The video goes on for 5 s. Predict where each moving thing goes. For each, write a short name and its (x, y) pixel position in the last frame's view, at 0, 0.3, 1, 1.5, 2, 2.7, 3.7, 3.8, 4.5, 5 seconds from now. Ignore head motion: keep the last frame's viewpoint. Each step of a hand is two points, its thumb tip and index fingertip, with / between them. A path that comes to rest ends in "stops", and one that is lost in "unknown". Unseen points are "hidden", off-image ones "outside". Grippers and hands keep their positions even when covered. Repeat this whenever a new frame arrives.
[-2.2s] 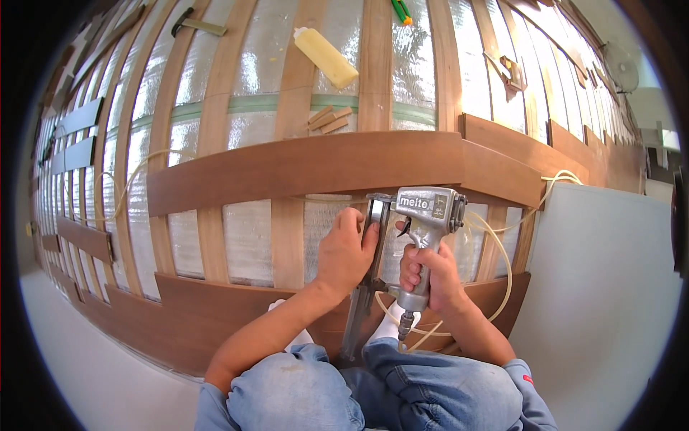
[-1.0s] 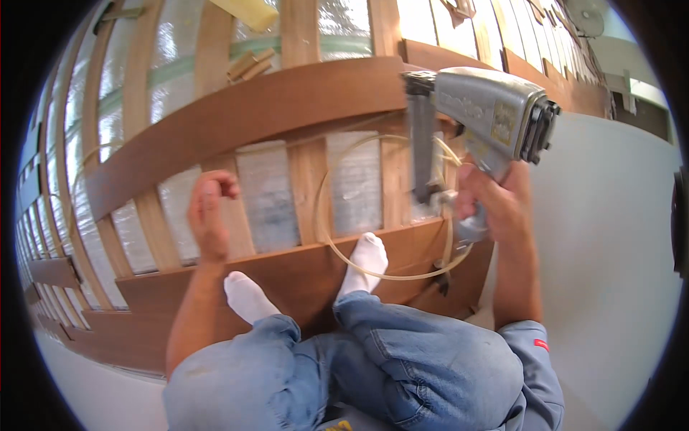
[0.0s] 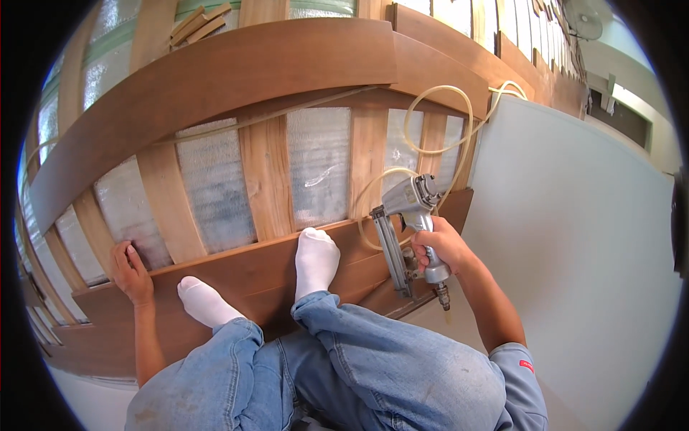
silver pneumatic nail gun: (415, 219) (414, 214) (442, 228) (307, 244) (302, 249) (320, 247) (291, 168) (284, 172) (212, 199) (56, 272)
pale yellow air hose: (465, 145) (465, 143) (438, 158) (418, 155) (420, 159) (438, 167) (470, 121) (466, 115) (336, 190) hidden
left hand: (128, 247)/(126, 242) (128, 247)/(126, 242) (111, 240)/(106, 233) (112, 243)/(106, 234) (113, 243)/(106, 233) (111, 240)/(106, 232) (133, 291)/(110, 301) (148, 307)/(124, 314) (89, 291)/(92, 294) (87, 296)/(93, 301)
right hand: (416, 240)/(415, 235) (417, 236)/(414, 234) (444, 261)/(436, 255) (313, 280)/(306, 271) (304, 283)/(298, 276) (319, 274)/(320, 280) (316, 192)/(313, 174) (312, 191)/(310, 172) (244, 229)/(256, 226) (60, 280)/(65, 277)

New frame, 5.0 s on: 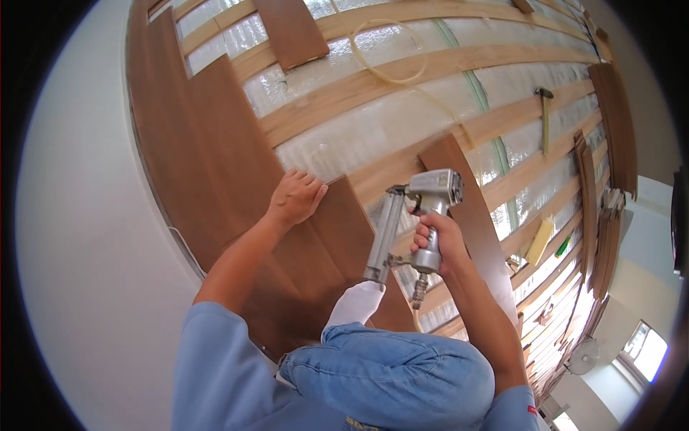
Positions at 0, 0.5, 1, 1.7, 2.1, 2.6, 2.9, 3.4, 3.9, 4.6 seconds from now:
silver pneumatic nail gun: (426, 210) (385, 201) (387, 196) (391, 206) (417, 234) (420, 272) (421, 274) (422, 284) (429, 304) (432, 328)
pale yellow air hose: (452, 116) (391, 330) (398, 327) (401, 337) (436, 373) (488, 347) (489, 348) (489, 354) (498, 357) (495, 370)
left hand: (324, 187)/(315, 193) (324, 189)/(315, 195) (325, 187)/(317, 193) (323, 185)/(314, 192) (320, 184)/(311, 188) (318, 184)/(309, 188) (317, 184)/(306, 188) (314, 182)/(305, 185) (312, 181)/(303, 182) (302, 178)/(293, 176)
right hand: (424, 219)/(417, 219) (384, 206)/(379, 205) (378, 202)/(375, 202) (381, 212)/(378, 211) (408, 247)/(409, 248) (409, 283)/(407, 284) (409, 284)/(406, 287) (410, 294)/(409, 301) (419, 315)/(417, 320) (424, 339)/(421, 340)

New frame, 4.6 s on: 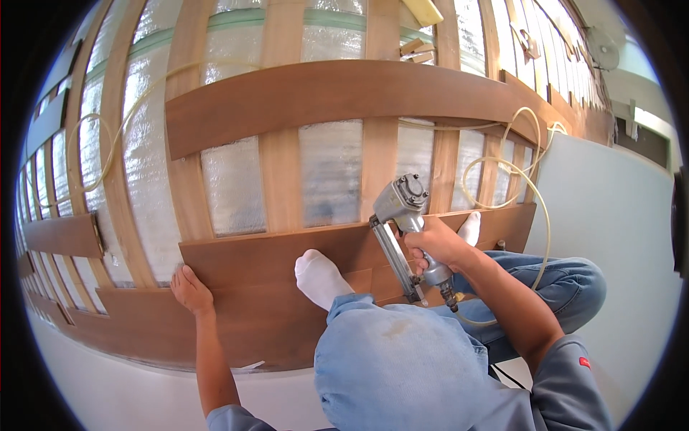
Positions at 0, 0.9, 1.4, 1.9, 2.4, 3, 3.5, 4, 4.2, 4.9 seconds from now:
silver pneumatic nail gun: (407, 221) (412, 227) (430, 173) (160, 267) (164, 284) (164, 283) (163, 249) (140, 114) (157, 74) (160, 44)
pale yellow air hose: (534, 189) (530, 200) (530, 192) (263, 360) (211, 346) (203, 333) (220, 299) (240, 170) (307, 156) (535, 118)
left hand: (185, 266)/(187, 266) (184, 266)/(183, 263) (168, 313)/(155, 315) (169, 322)/(158, 324) (170, 319)/(159, 321) (170, 320)/(158, 321) (169, 317)/(156, 319) (169, 313)/(155, 312) (177, 318)/(161, 315) (173, 320)/(159, 315)
right hand: (409, 242)/(408, 245) (414, 247)/(414, 251) (428, 198)/(422, 197) (176, 281)/(181, 276) (171, 296)/(179, 290) (170, 290)/(172, 288) (165, 273)/(154, 231) (163, 89)/(123, 112) (185, 48)/(140, 69) (186, 30)/(160, 25)

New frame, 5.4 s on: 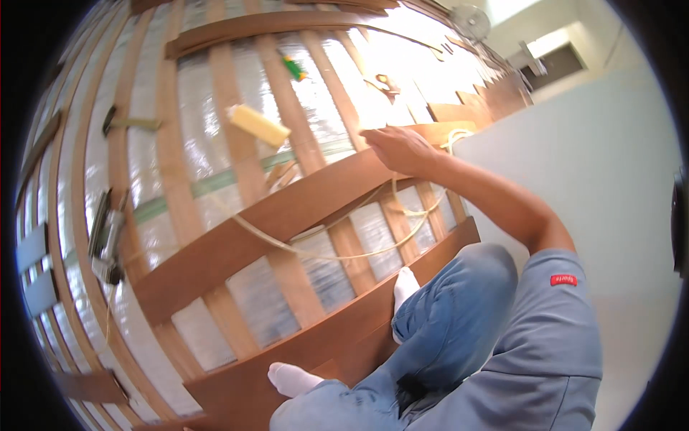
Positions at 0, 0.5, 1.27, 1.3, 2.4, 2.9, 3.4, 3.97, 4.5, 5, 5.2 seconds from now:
pale yellow air hose: (355, 256) (405, 226) (417, 91) (412, 89) (366, 145) stops
long brown floorboard: (269, 223) (303, 201) (302, 224) (302, 225) (397, 238) (382, 249) (369, 254) (365, 258) (354, 249) (363, 235) (363, 237)
yellow glue bottle: (259, 125) (259, 125) (259, 125) (259, 125) (259, 125) (259, 125) (262, 114) (433, 192) (391, 231) (338, 267) (332, 274)
left hand: (185, 423)/(171, 428) (246, 267)/(238, 219) (259, 299)/(215, 230) (264, 307)/(218, 240) (387, 270)/(391, 233) (378, 271)/(375, 247) (248, 368)/(238, 361) (263, 308)/(260, 322) (259, 289)/(267, 304) (265, 284)/(265, 295) (267, 285)/(262, 295)
right hand: (374, 148)/(360, 136) (409, 235)/(413, 219) (431, 107)/(434, 91) (424, 103)/(428, 83) (443, 227)/(436, 235) (349, 170)/(348, 165) (261, 138)/(270, 127) (453, 188)/(428, 176) (390, 257)/(377, 220) (328, 292)/(325, 259) (321, 291)/(319, 265)

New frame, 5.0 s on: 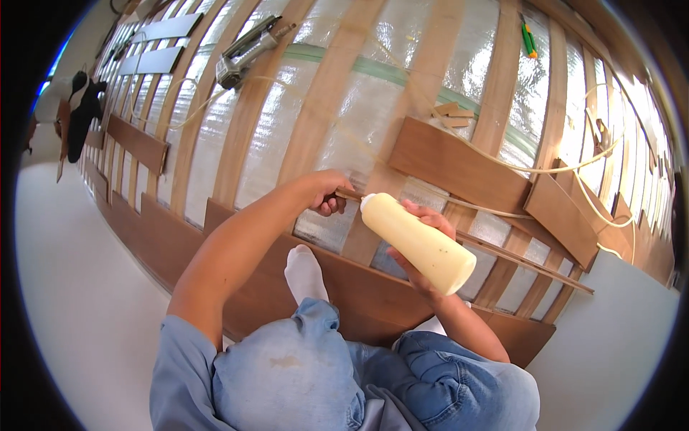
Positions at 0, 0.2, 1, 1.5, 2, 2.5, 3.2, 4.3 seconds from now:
long brown floorboard: (474, 241) (472, 244) (486, 249) (498, 255) (500, 257) (486, 272) (497, 282) (494, 287)
yellow glue bottle: (417, 241) (404, 240) (585, 311) (597, 324) (579, 339) (521, 366) (535, 370) (535, 370)
left hand: (355, 192)/(345, 200) (354, 195)/(342, 198) (329, 181)/(316, 202) (323, 179)/(313, 200) (316, 178)/(307, 193) (323, 207)/(319, 190) (323, 226)/(323, 209) (335, 238)/(329, 221)
right hand: (388, 253)/(418, 222) (385, 245)/(405, 222) (583, 309)/(590, 305) (597, 320)/(601, 321) (581, 337)/(580, 337) (520, 366)/(520, 358) (541, 279)/(541, 283) (536, 282)/(538, 284)

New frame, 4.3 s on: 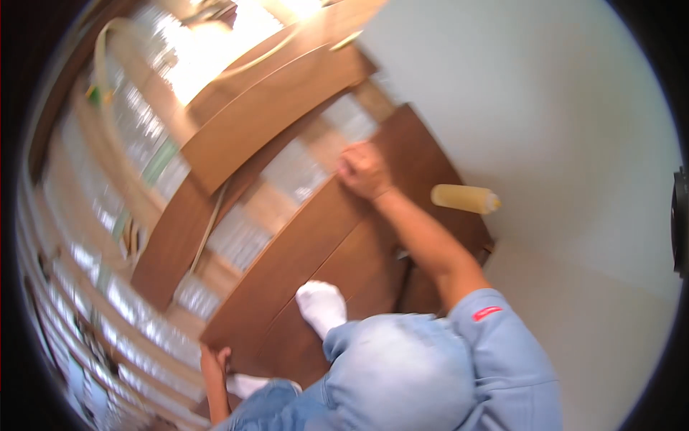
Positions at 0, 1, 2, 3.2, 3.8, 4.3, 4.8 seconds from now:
long brown floorboard: (307, 237) (300, 255) (312, 223) (305, 217) (327, 213) (315, 226) (328, 240)
left hand: (227, 348)/(212, 348) (247, 353)/(205, 324) (237, 350)/(203, 318) (218, 328)/(202, 321) (218, 334)/(202, 325) (221, 333)/(218, 327) (189, 310)/(190, 312)
right hand: (341, 162)/(345, 160) (345, 161)/(346, 157) (331, 165)/(336, 163) (342, 103)/(368, 79) (357, 136)/(382, 118) (358, 141)/(378, 118) (385, 137)/(398, 119)

